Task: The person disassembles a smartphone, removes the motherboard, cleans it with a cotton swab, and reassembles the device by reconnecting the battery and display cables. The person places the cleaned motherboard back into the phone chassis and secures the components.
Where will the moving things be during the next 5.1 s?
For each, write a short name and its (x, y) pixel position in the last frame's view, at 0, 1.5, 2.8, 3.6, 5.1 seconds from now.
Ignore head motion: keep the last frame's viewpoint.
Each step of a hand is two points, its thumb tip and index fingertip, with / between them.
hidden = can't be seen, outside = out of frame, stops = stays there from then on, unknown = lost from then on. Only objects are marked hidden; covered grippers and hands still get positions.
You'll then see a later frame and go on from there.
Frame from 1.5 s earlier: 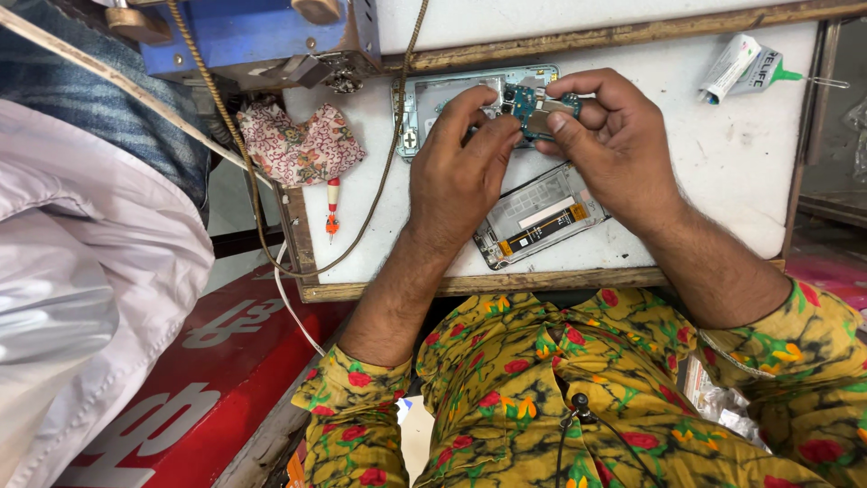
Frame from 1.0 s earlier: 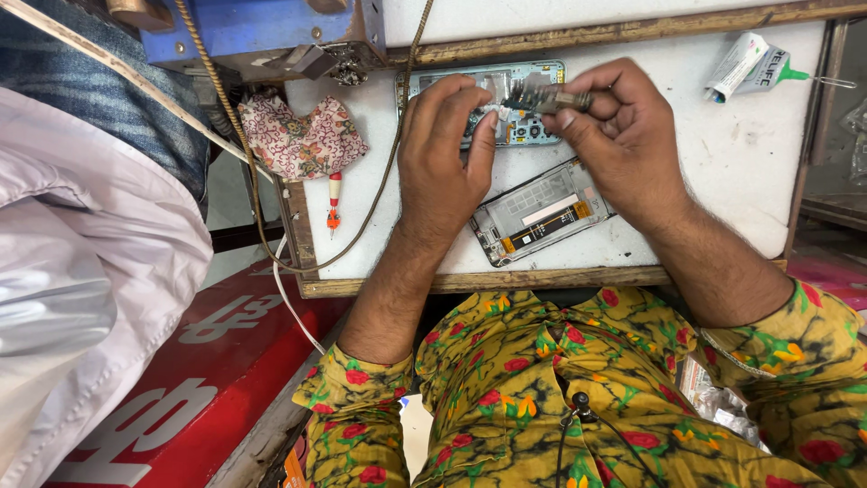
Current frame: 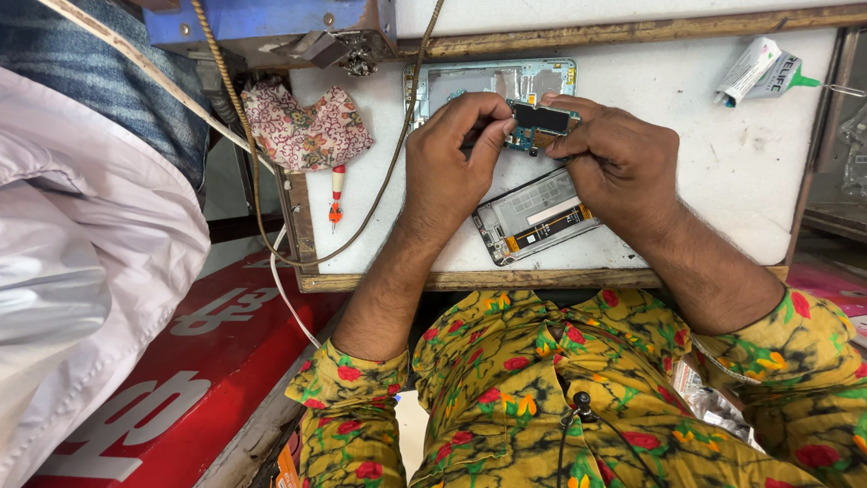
teal phone motherboard: (542, 125) (549, 118) (533, 140) (535, 141) (605, 152)
left hand: (508, 122)/(500, 114) (503, 120)/(500, 92) (516, 132)/(516, 117) (510, 134)/(518, 117) (583, 120)/(595, 68)
right hand: (570, 139)/(561, 149) (563, 123)/(571, 104) (555, 141)/(545, 118) (557, 138)/(549, 113) (684, 49)/(558, 59)

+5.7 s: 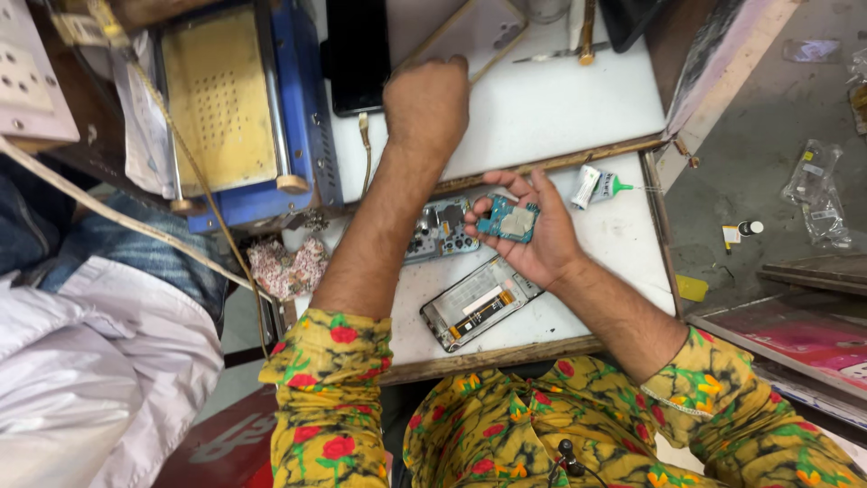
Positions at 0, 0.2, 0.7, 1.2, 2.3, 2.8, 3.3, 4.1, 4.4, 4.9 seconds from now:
pale pink cased smartphone: (467, 38) (453, 20) (422, 76) stops
left hand: (452, 85)/(455, 76) (458, 63)/(453, 49) (569, 41)/(579, 20) (526, 57)/outside outside outside outside outside outside (392, 354)/(414, 338)
right hand: (537, 163)/(489, 179) (530, 167)/(483, 184) (527, 168)/(483, 183) (527, 170)/(483, 182) (533, 165)/(485, 183) (529, 164)/(483, 185) (530, 161)/(483, 182) (522, 164)/(479, 176) (534, 167)/(488, 181) (518, 198)/(494, 184)

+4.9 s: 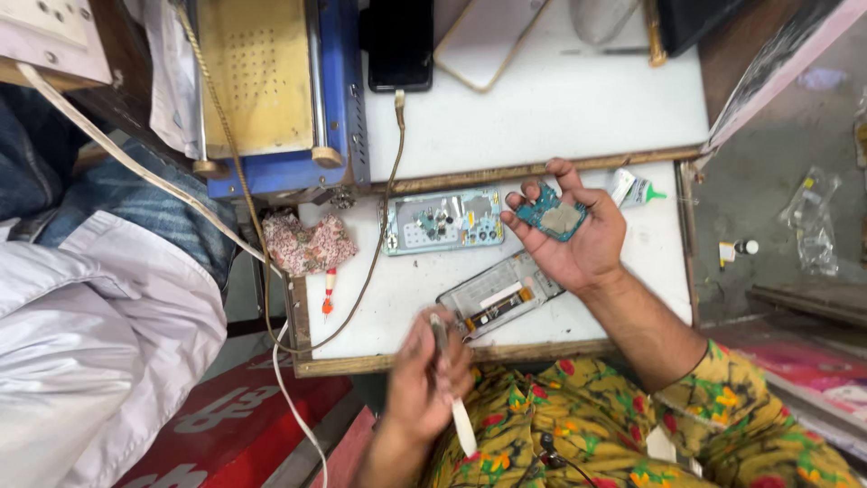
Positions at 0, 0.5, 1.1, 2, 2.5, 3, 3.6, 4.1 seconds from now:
teal phone motherboard: (551, 214) (552, 221) (566, 223) (556, 231) (551, 235) (552, 230) (562, 234) (566, 232)
white toothbrush: (452, 393) (511, 264) (548, 275) (528, 263) (549, 285) (543, 279) (533, 259) (528, 260)
left hand: (423, 331)/(446, 318) (489, 312)/(506, 272) (525, 296)/(562, 256) (525, 300)/(545, 251) (543, 301)/(568, 251) (532, 294)/(563, 249) (527, 299)/(550, 251) (519, 302)/(533, 254)
right hand: (577, 188)/(554, 170) (601, 176)/(543, 178) (615, 183)/(569, 200) (627, 184)/(553, 204) (626, 185)/(540, 193) (627, 189)/(539, 183) (630, 187)/(550, 182) (637, 185)/(566, 185)

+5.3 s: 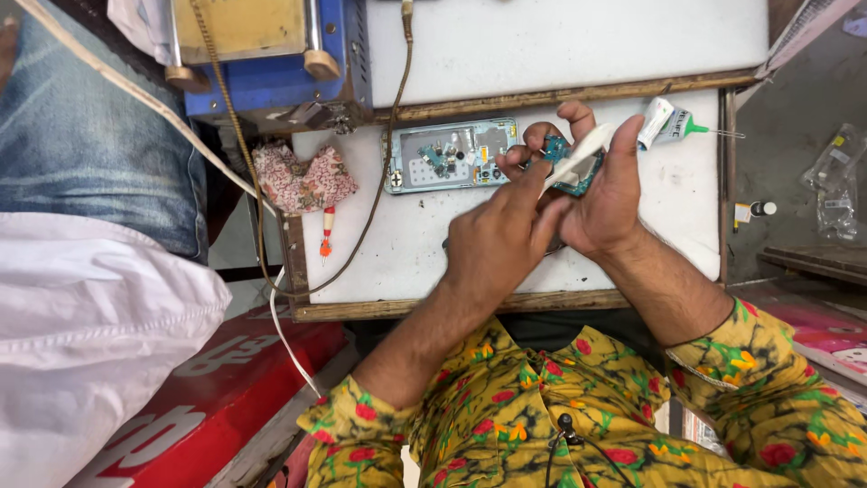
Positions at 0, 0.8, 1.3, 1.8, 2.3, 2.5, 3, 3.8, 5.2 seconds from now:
teal phone motherboard: (573, 165) (585, 164) (602, 169) (608, 168) (585, 172) (590, 176) (588, 176) (591, 159) (574, 159)
white toothbrush: (558, 174) (527, 170) (546, 192) (551, 192) (551, 200) (549, 196) (542, 196) (566, 221) (548, 221)
left hand: (558, 210)/(540, 169) (515, 210)/(524, 160) (526, 235)/(561, 180) (536, 238)/(566, 189) (534, 232)/(567, 178) (536, 234)/(562, 177) (528, 230)/(557, 176) (543, 240)/(587, 188) (538, 257)/(570, 201)
right hand: (647, 123)/(564, 119) (641, 118)/(601, 110) (675, 113)/(614, 119) (688, 118)/(619, 118) (678, 124)/(598, 118) (673, 123)/(595, 118) (673, 122)/(600, 115) (683, 111)/(617, 100) (674, 113)/(601, 107)

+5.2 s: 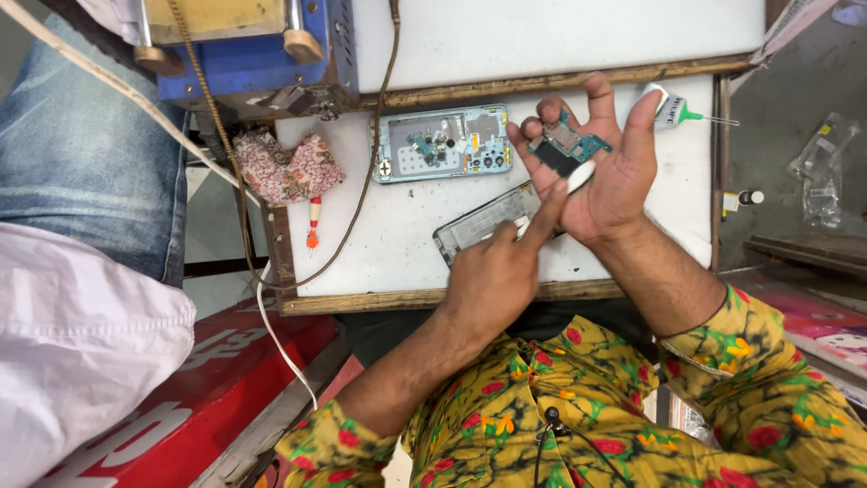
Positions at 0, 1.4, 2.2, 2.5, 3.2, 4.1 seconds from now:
teal phone motherboard: (566, 148) (565, 154) (565, 165) (563, 162) (569, 175) (587, 152)
white toothbrush: (540, 211) (561, 191) (551, 195) (552, 196) (530, 183) (528, 182)
left hand: (530, 248)/(562, 190) (549, 239)/(575, 181) (540, 242)/(568, 175) (542, 245)/(566, 180) (519, 228)/(539, 167) (521, 225)/(549, 167)
right hand: (668, 99)/(594, 93) (664, 98)/(581, 110) (656, 98)/(574, 111) (651, 100)/(572, 109) (641, 106)/(565, 102) (671, 99)/(600, 98)

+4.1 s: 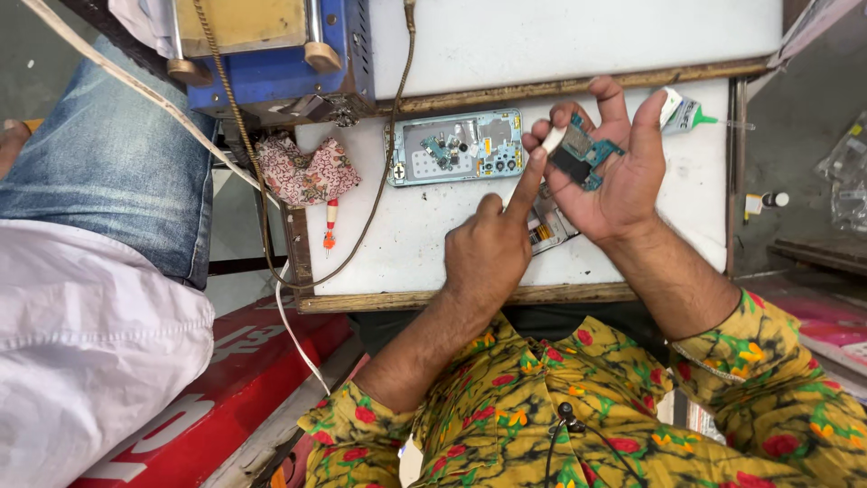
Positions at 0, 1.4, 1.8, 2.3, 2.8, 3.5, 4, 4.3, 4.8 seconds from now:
teal phone motherboard: (583, 152) (579, 147) (580, 146) (557, 158) (574, 161) (600, 151) (594, 136) (590, 129) (587, 128)
white toothbrush: (526, 183) (538, 201) (512, 178) (543, 132) (537, 189) (539, 182) outside stops
left hand: (521, 225)/(545, 168) (527, 233)/(563, 192) (518, 201)/(500, 143) (540, 167)/(521, 120) (526, 231)/(551, 168) (519, 224)/(559, 163) (665, 1)/outside outside outside
right hand: (663, 95)/(593, 98) (670, 87)/(598, 96) (664, 91)/(592, 100) (624, 100)/(532, 101) (629, 100)/(559, 106) (680, 89)/(613, 93) (659, 76)/(598, 77) (649, 71)/(599, 81) (646, 71)/(594, 81)

